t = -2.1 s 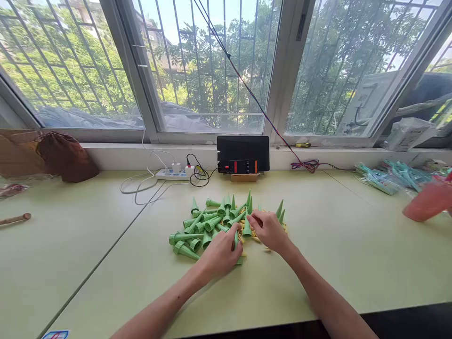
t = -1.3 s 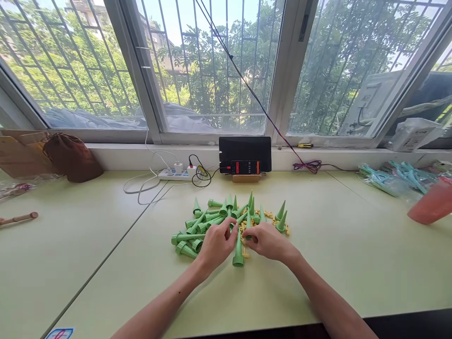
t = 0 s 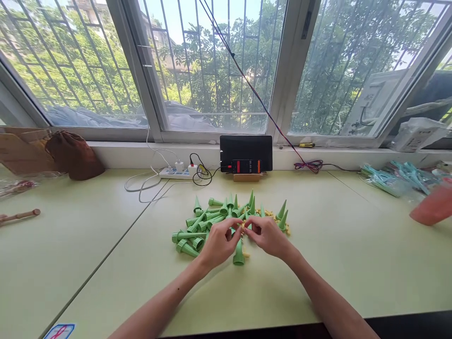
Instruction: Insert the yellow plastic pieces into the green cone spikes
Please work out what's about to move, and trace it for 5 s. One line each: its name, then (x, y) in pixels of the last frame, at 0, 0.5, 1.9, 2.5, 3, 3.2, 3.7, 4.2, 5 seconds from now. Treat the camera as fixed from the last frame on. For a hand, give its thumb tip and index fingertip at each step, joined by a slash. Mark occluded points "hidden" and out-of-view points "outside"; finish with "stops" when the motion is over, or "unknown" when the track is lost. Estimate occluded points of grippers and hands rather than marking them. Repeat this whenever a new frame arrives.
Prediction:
green cone spike: (239, 250) (238, 250) (238, 253) (241, 248) (242, 252) (243, 249) (247, 241) (243, 232) (232, 223)
small yellow plastic piece: (243, 225) (242, 223) (242, 226) (245, 218) (245, 218) (245, 218) (245, 216) (247, 217) (247, 213)
left hand: (242, 228)/(245, 225) (243, 222)/(245, 223) (243, 221)/(240, 236) (252, 250)/(247, 251) (253, 255)/(245, 256) (251, 252)/(247, 252) (247, 244)/(250, 241) (246, 241)/(250, 221) (238, 224)/(240, 213)
right hand: (244, 229)/(246, 233) (243, 226)/(244, 229) (243, 228)/(243, 232) (248, 220)/(248, 227) (249, 220)/(248, 227) (249, 219)/(247, 226) (249, 219)/(247, 225) (250, 217)/(248, 224) (251, 216)/(247, 218)

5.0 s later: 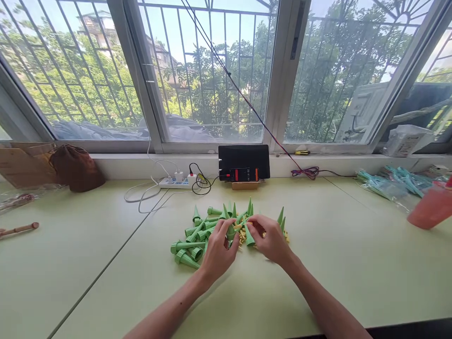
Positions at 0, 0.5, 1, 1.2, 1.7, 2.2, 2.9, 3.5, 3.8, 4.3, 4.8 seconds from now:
small yellow plastic piece: (246, 221) (243, 226) stops
left hand: (237, 233)/(239, 222) (241, 238)/(242, 223) (242, 241)/(243, 226) (242, 242)/(244, 226) (243, 242)/(245, 227) stops
right hand: (250, 225)/(247, 226) (247, 228)/(244, 230) (246, 231)/(244, 234) (246, 230)/(246, 237) (247, 229)/(252, 240) (247, 230)/(243, 231) (247, 230)/(243, 232) stops

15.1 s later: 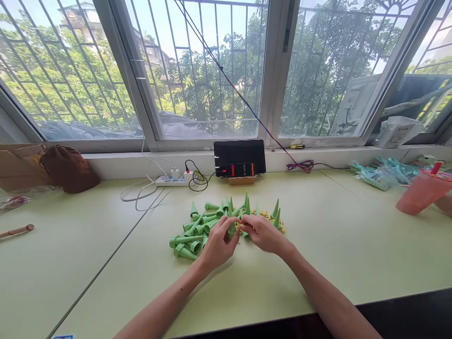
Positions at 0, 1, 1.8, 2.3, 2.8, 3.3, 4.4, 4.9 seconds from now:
left hand: (239, 230)/(241, 223) (239, 231)/(241, 223) (239, 231)/(241, 224) (239, 233)/(242, 224) (239, 230)/(242, 223) (240, 231)/(243, 224) (241, 232)/(242, 220) (243, 241)/(241, 216)

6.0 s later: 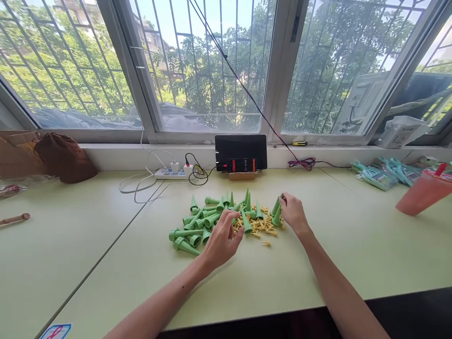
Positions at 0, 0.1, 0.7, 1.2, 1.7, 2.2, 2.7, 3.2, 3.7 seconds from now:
green cone spike: (277, 207) (277, 207) (274, 207) (274, 207) (274, 208) (275, 208) (270, 196) (246, 222) (245, 221)
right hand: (281, 199)/(283, 205) (281, 198)/(283, 204) (280, 196)/(279, 199) (277, 191)/(279, 197) (277, 193)/(277, 202) (280, 194)/(277, 203) (288, 189)/(281, 191) (257, 206)/(252, 214) (287, 205)/(287, 211)

